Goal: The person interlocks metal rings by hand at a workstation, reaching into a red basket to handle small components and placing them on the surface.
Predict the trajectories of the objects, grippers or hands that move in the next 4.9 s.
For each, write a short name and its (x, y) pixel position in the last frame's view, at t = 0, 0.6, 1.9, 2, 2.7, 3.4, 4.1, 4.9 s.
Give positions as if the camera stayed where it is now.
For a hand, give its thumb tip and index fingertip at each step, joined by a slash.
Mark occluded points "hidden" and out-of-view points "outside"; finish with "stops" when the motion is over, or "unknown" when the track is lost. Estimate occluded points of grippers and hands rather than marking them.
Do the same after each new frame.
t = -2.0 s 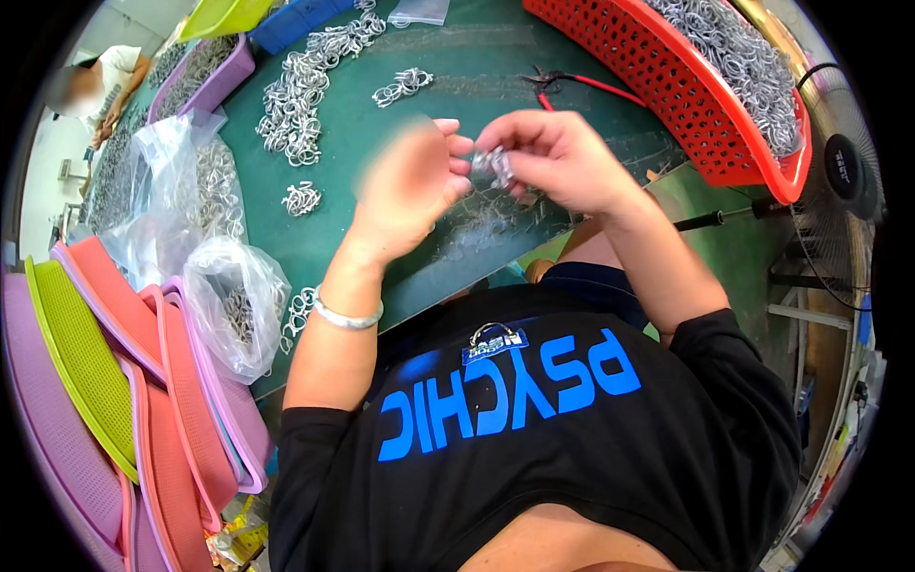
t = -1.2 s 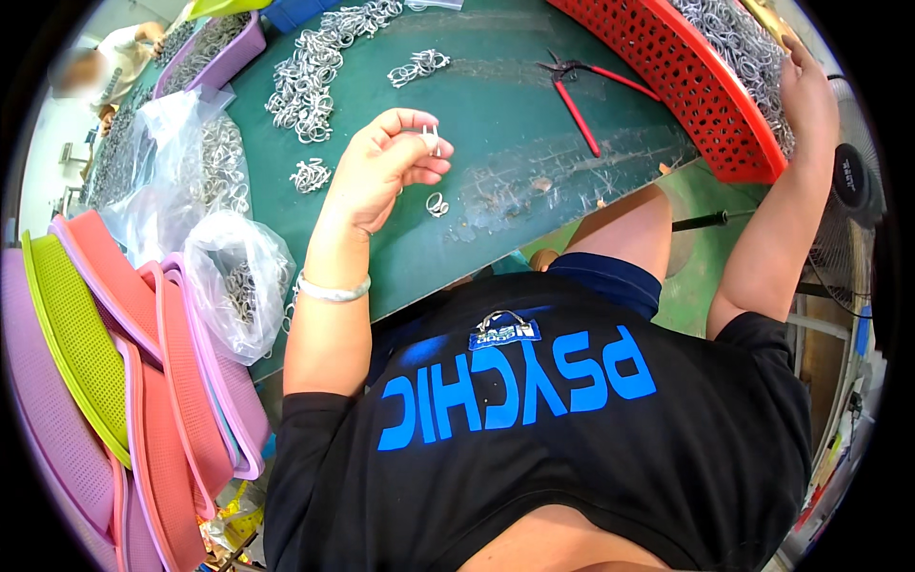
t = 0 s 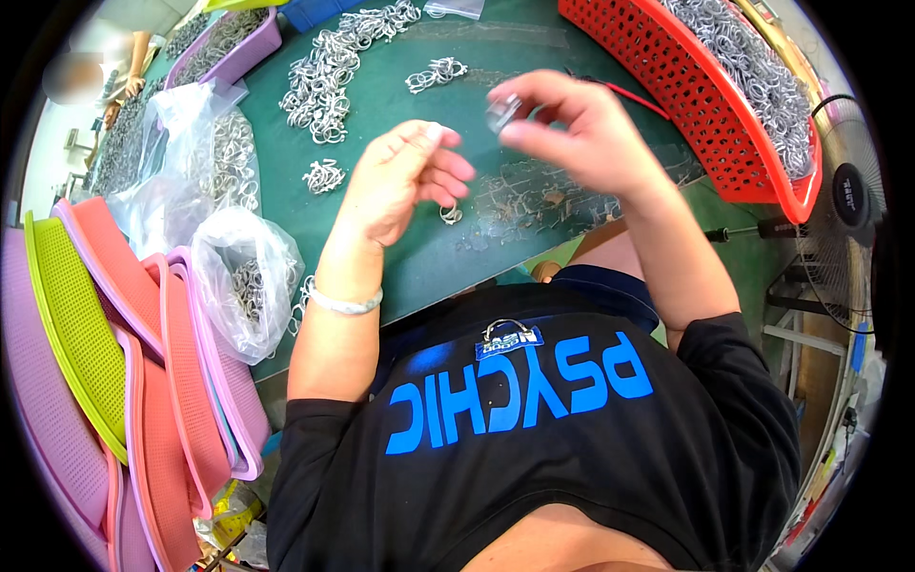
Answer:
silver metal ring: (450, 214) hidden (366, 209) (367, 208) (425, 230) (410, 198) (421, 210) (438, 184)
linked silver rings: hidden (412, 163) (431, 197) (432, 195) (447, 169) (464, 164) (469, 171) (471, 166)
left hand: (434, 129)/(458, 145) (454, 223)/(453, 208) (339, 197)/(370, 188) (341, 196)/(372, 187) (415, 202)/(422, 193) (442, 178)/(437, 173) (441, 185)/(439, 175) (437, 189)/(446, 174)
right hand: (507, 136)/(495, 99) (775, 63)/(791, 55) (424, 183)/(420, 189) (425, 179)/(421, 188) (460, 147)/(447, 158) (480, 152)/(452, 158) (489, 153)/(457, 158) (474, 156)/(470, 155)

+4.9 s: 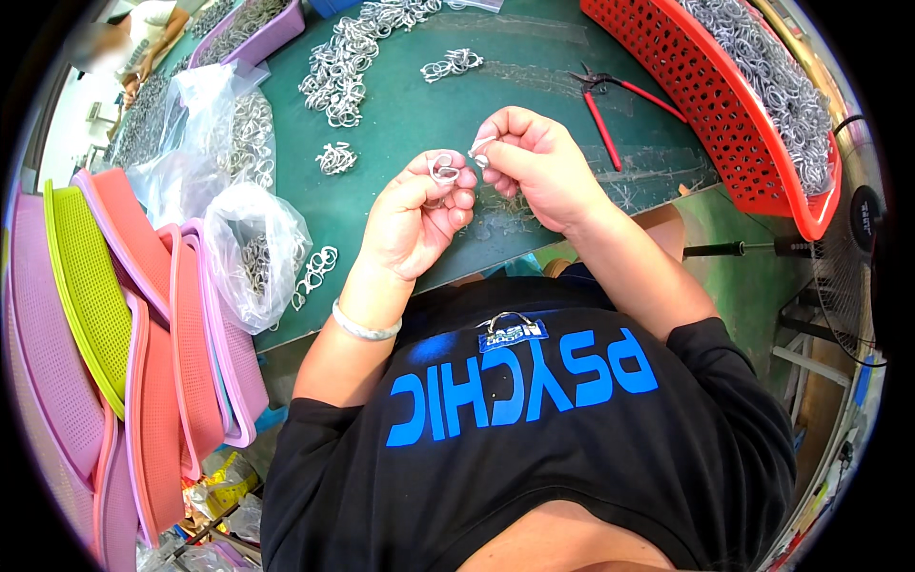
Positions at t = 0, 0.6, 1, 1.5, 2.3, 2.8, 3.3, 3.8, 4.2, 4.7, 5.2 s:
silver metal ring: (443, 170) (430, 194) (426, 193) hidden hidden hidden hidden hidden hidden hidden hidden
linked silver rings: (479, 154) (454, 162) (449, 160) hidden hidden hidden hidden hidden hidden hidden hidden
elongated cluster of silver rings: (452, 64) (452, 64) (452, 64) (452, 64) (462, 62) (505, 115) (500, 132) (477, 148) (481, 167) (476, 176) (476, 175)
left hand: (443, 175)/(454, 161) (424, 155)/(460, 151) (420, 148)/(459, 151) (170, 74)/(172, 76) (449, 76)/(440, 54) (479, 116)/(483, 114) (450, 186)/(444, 147) (479, 170)/(473, 131) (477, 183)/(484, 157) (476, 187)/(481, 153) (479, 186)/(477, 146)
right hand: (481, 144)/(477, 144) (480, 165)/(463, 159) (504, 159)/(486, 153) (534, 163)/(526, 156) (528, 170)/(521, 161) (518, 148)/(515, 110) (510, 143)/(503, 128) (497, 160)/(488, 146) (503, 161)/(491, 135) (501, 167)/(492, 128) (511, 172)/(496, 139)

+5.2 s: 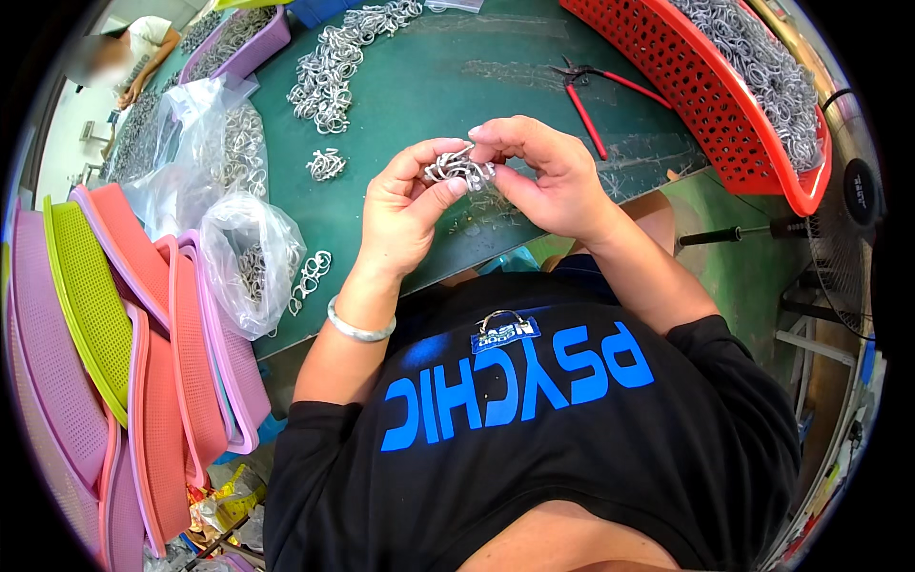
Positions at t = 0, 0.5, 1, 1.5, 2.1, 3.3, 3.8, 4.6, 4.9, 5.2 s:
elongated cluster of silver rings: (459, 170) (456, 167) (460, 172) (463, 171) (469, 172) (476, 176) (480, 183) (587, 70) hidden hidden
left hand: (464, 183)/(460, 143) (456, 177)/(445, 138) (465, 183)/(456, 147) (466, 186)/(459, 151) (469, 194)/(460, 148) (480, 198)/(472, 157) (476, 203)/(465, 173) (411, 178)/(399, 153) (401, 189)/(387, 151) (410, 180)/(414, 158)
right hand: (495, 167)/(478, 134) (496, 173)/(475, 137) (482, 173)/(470, 151) (481, 176)/(469, 154) (483, 178)/(470, 156) (493, 174)/(486, 160) (498, 181)/(494, 166) (614, 83)/(612, 70) unknown

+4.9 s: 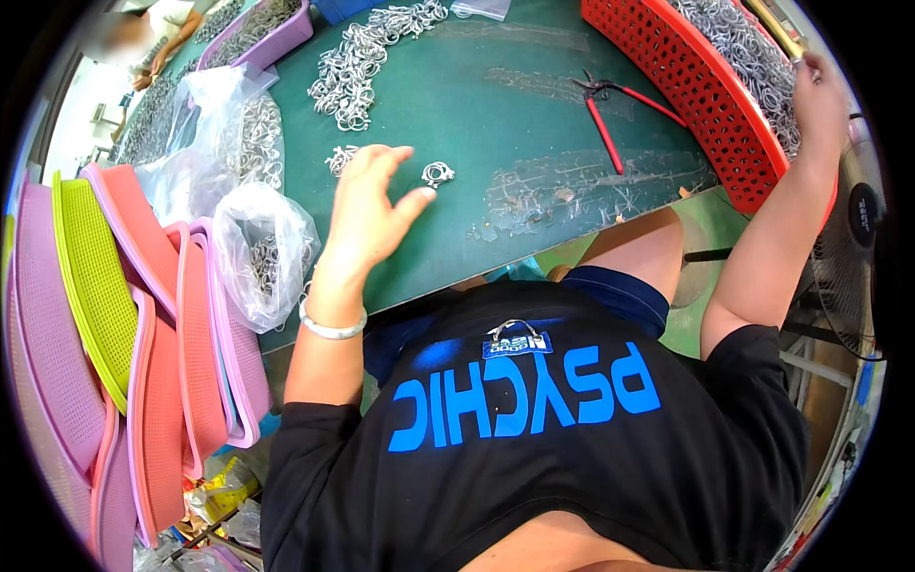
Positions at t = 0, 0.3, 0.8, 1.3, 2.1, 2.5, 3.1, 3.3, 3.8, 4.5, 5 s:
small stack of silver rings: (437, 174) (438, 174) (476, 168) (486, 179) (498, 175) (494, 179) (661, 70) (810, 80) hidden hidden hidden
left hand: (418, 191)/(408, 152) (427, 182)/(433, 161) (461, 185)/(466, 168) (473, 195)/(475, 177) (485, 200)/(488, 179) (483, 194)/(487, 183) (451, 170)/(457, 166) (439, 152)/(445, 149) (433, 145)/(439, 142) (450, 154)/(450, 151) (457, 152)/(455, 146)

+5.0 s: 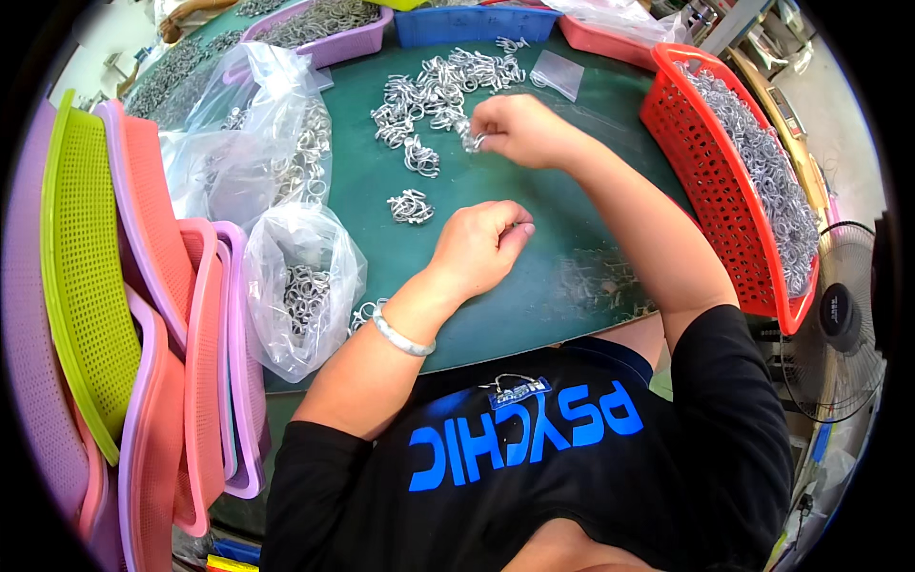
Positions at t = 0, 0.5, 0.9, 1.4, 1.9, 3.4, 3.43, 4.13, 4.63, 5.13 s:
tangled clump of silver rings: (469, 136) (527, 197) (530, 204) (522, 212) (525, 202) (535, 214) stops
left hand: (527, 227)/(525, 220) (508, 210)/(496, 166) (519, 223)/(525, 210) (505, 201)/(521, 206) (521, 219)/(528, 199) (527, 237)/(531, 209) (528, 237)/(532, 210) (532, 237)/(527, 220) (541, 243)/(529, 219) (542, 246)/(529, 218)
right hand: (490, 143)/(480, 131) (550, 196)/(541, 191) (542, 197)/(533, 190) (548, 199)/(540, 197) (547, 193)/(541, 189) (554, 204)/(552, 197) (554, 204)/(552, 197) (546, 208)/(541, 204) stops

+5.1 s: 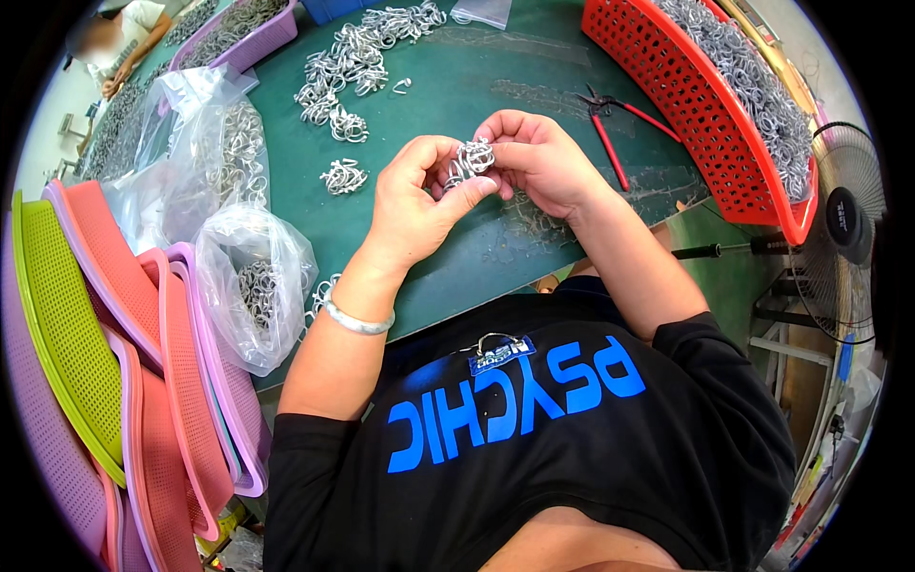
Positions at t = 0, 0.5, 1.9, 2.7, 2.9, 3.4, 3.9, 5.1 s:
left hand: (486, 185)/(466, 158) (478, 181)/(464, 157) (472, 173)/(453, 117) (464, 173)/(452, 115) (465, 173)/(454, 116) (463, 166)/(426, 100) (467, 171)/(436, 107) (461, 174)/(464, 134)

